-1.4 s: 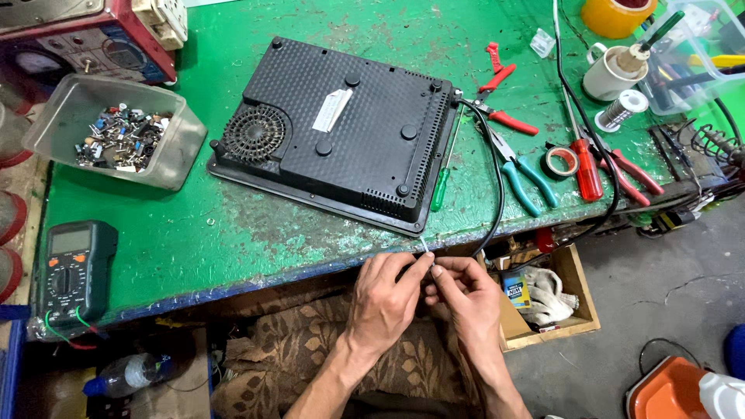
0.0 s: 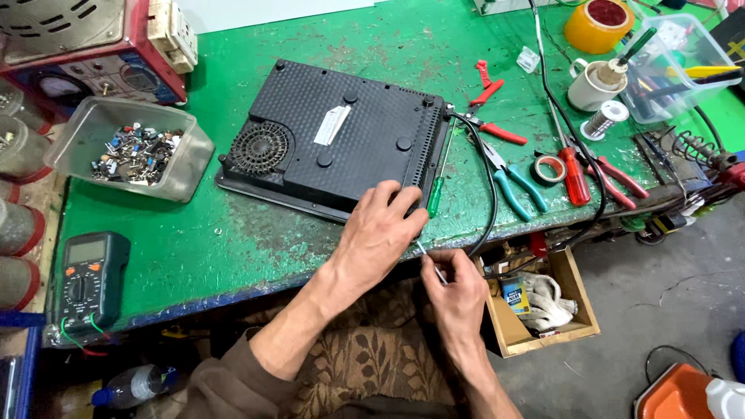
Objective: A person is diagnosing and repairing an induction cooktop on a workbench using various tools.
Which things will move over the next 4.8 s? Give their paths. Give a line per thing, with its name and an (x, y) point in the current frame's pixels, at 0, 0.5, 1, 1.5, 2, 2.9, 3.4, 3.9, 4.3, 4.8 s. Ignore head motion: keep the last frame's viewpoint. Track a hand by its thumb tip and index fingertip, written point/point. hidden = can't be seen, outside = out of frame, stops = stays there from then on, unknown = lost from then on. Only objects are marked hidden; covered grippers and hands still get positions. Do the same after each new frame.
white zip tie: (424, 251) (423, 251) (431, 242) (431, 243) (430, 244) (433, 245) (443, 246) (435, 241) (440, 236) (421, 236)
left hand: (409, 223)/(414, 218) (409, 212)/(414, 197) (426, 232)/(429, 229) (426, 229)/(429, 228) (424, 230)/(428, 229) (429, 242)/(437, 237) (435, 240)/(442, 237) (425, 236)/(433, 234) (413, 252)/(409, 188) (415, 243)/(409, 187)
right hand: (427, 258)/(431, 260) (428, 271)/(435, 256) (431, 253)/(441, 245) (430, 253)/(448, 241) (429, 254)/(447, 240) (434, 253)/(439, 253) (450, 255)/(457, 265) (436, 257)/(440, 243) (429, 238)/(428, 231) (441, 241)/(432, 242)

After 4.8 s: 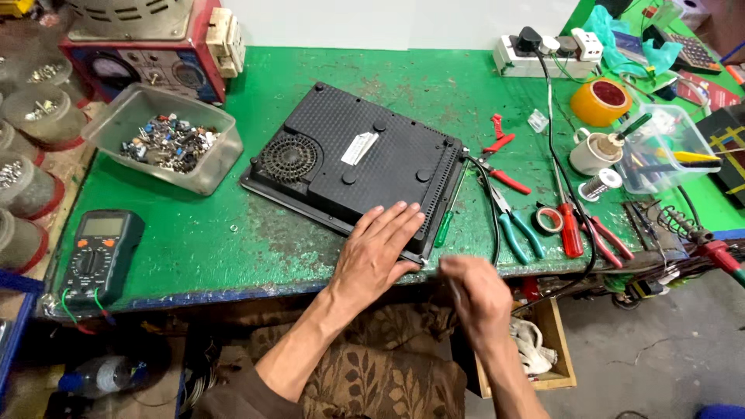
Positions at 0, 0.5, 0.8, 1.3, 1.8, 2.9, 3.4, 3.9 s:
white zip tie: (427, 262) (444, 261) (447, 266) (442, 273) (437, 274) (422, 252) (433, 291) hidden
red-handled wire cutters: (494, 166) (494, 166) (494, 166) (494, 166) (495, 155) (441, 253) (505, 213) (521, 135)
left hand: (420, 267)/(424, 214) (418, 270)/(424, 214) (416, 269)/(420, 212) (413, 265)/(416, 214) (426, 262)/(429, 252) (423, 245)/(426, 240) (434, 277)/(445, 279) outside/(536, 407)
right hand: (446, 269)/(437, 269) (428, 263)/(423, 255) (428, 258)/(421, 254) (422, 255)/(420, 250) (501, 177)/(497, 166) (463, 263)/(459, 253) (514, 232)/(512, 209) (516, 164)/(517, 139)

